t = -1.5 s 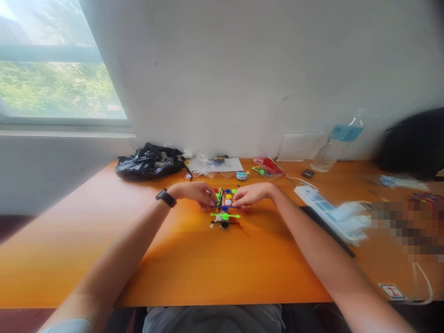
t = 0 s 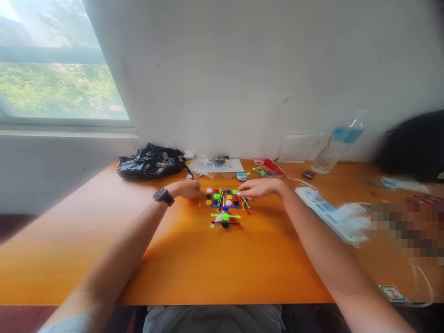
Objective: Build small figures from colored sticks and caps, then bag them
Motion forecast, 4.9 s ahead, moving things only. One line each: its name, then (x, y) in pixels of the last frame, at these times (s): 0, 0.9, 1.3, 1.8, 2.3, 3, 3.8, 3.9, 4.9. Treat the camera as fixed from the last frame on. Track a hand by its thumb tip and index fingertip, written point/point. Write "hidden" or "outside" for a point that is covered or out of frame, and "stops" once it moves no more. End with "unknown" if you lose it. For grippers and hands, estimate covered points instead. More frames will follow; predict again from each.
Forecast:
yellow stick with round cap: (200, 198) (209, 192) (210, 192) (218, 198) (223, 197) (225, 193) (214, 176) (212, 176) (218, 187)
left hand: (206, 195)/(195, 199) (213, 192)/(206, 193) (216, 187)/(209, 195) (220, 196)/(223, 197) (223, 203)/(224, 202) (225, 197)/(226, 196) (213, 177)/(214, 175) (211, 176)/(212, 173) (218, 186)/(221, 184)
right hand: (239, 198)/(249, 200) (225, 190)/(220, 184) (226, 194)/(227, 200) (227, 204)/(230, 202) (229, 202)/(231, 201) (232, 195)/(234, 196) (226, 166)/(220, 161) (223, 173)/(224, 191) (223, 177)/(225, 173)

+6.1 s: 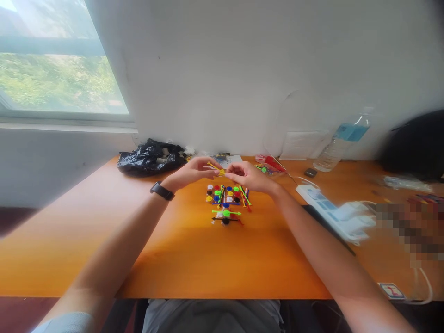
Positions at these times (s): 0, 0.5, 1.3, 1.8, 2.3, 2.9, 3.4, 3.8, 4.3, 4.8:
yellow stick with round cap: (221, 172) (223, 173) (225, 215) (225, 219) (226, 220) (226, 220) (226, 220) (226, 217) (225, 208) (226, 209)
left hand: (220, 174)/(221, 171) (217, 172)/(215, 173) (213, 214)/(215, 218) (212, 219)/(213, 223) (213, 219)/(214, 223) (214, 221)/(214, 222) (215, 223)/(214, 224) (214, 219)/(214, 223) (213, 209)/(218, 209) (212, 211)/(214, 213)
right hand: (224, 176)/(229, 179) (232, 174)/(232, 175) (238, 217)/(237, 219) (238, 220)/(237, 222) (238, 220)/(237, 222) (237, 220)/(237, 223) (236, 221)/(238, 225) (236, 222)/(238, 225) (235, 210)/(235, 212) (236, 211)/(235, 212)

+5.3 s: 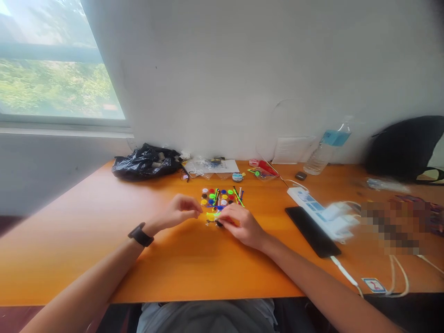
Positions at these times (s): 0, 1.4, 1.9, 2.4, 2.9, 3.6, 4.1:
left hand: (199, 214)/(201, 215) (195, 197)/(196, 198) (188, 197)/(191, 191) (190, 197)/(193, 191) (192, 185)/(198, 177) (198, 183)/(204, 171) (186, 165)/(180, 155)
right hand: (222, 220)/(219, 223) (244, 193)/(241, 197) (252, 192)/(249, 190) (256, 187)/(254, 195) (259, 189)/(257, 197) (255, 186)/(253, 201) (251, 185)/(250, 197)

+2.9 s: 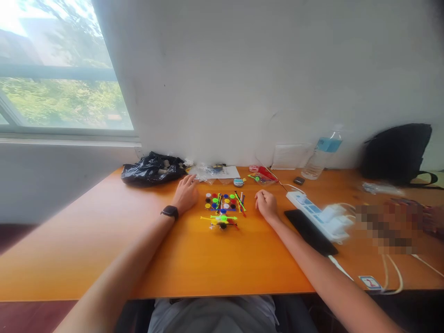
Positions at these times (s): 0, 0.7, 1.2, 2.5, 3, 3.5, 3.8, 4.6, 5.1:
clear plastic bag: (201, 172) (201, 172) (194, 172) (232, 265) (222, 219) (223, 217) (219, 200) (214, 167) (214, 169)
left hand: (196, 191)/(201, 182) (201, 188)/(207, 177) (190, 172)/(186, 163) (229, 239)/(218, 245) (202, 197)/(196, 212) (204, 198)/(199, 208) (201, 190)/(199, 198) (200, 153)/(201, 155) (201, 160)/(202, 162)
right hand: (259, 193)/(257, 200) (255, 190)/(254, 205) (251, 190)/(250, 201) (227, 248)/(232, 249) (238, 212)/(237, 210) (240, 207)/(236, 205) (235, 207)/(238, 192) (238, 139)/(228, 155) (226, 165)/(226, 160)

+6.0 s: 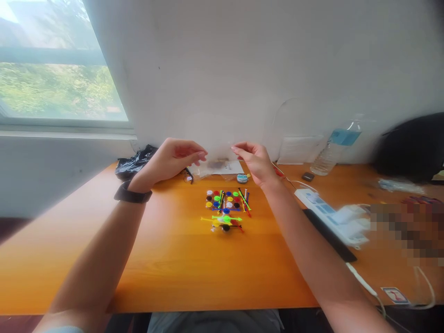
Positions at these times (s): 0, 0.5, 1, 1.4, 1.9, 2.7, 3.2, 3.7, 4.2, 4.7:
clear plastic bag: (217, 164) (212, 160) (217, 165) (218, 163) (215, 164) (216, 166) (213, 164) (206, 176) (200, 173) (200, 172)
left hand: (206, 156)/(207, 157) (200, 148)/(201, 149) (205, 152)/(207, 152) (204, 149)/(206, 150) (218, 174)/(218, 131) (214, 181)/(224, 145) (215, 184)/(222, 146) (209, 192)/(219, 167) (200, 188)/(207, 164) (198, 187)/(205, 163)
right hand: (231, 147)/(233, 149) (235, 148)/(231, 149) (234, 163)/(218, 161) (234, 143)/(212, 150) (233, 141)/(214, 149) (244, 171)/(224, 169) (241, 174)/(233, 175) (235, 192)/(232, 194) (208, 223)/(209, 219) (211, 224)/(214, 222)

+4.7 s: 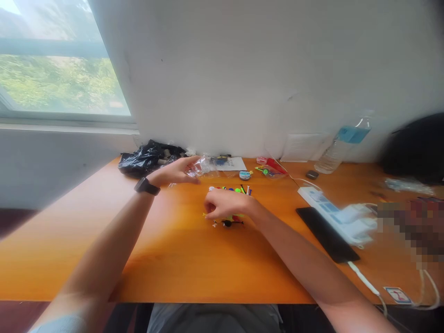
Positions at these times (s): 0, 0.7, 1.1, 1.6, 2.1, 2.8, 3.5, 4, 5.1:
yellow stick with round cap: (216, 217) (217, 214) (216, 204) (241, 148) (223, 166) (205, 172) (200, 169) (200, 170) (209, 178)
clear plastic bag: (203, 167) (202, 168) (200, 168) (211, 164) (214, 161) (213, 160) (202, 159) (204, 160) (214, 168)
blue stick with round cap: (229, 208) (229, 208) (229, 208) (229, 208) (229, 208) (229, 208) (229, 208) (228, 208) (243, 145)
left hand: (201, 183)/(207, 159) (202, 183)/(208, 161) (203, 183)/(210, 160) (216, 180)/(222, 150) (219, 175)/(222, 135) (219, 173)/(221, 135) (209, 169)/(208, 137) (212, 171)/(211, 140) (220, 181)/(223, 150)
right hand: (213, 220)/(216, 218) (212, 216)/(217, 215) (209, 202)/(213, 202) (251, 142)/(251, 142) (238, 162)/(230, 162) (228, 171)/(227, 170) (227, 180)/(229, 182) (223, 210)/(228, 207) (249, 141)/(252, 142)

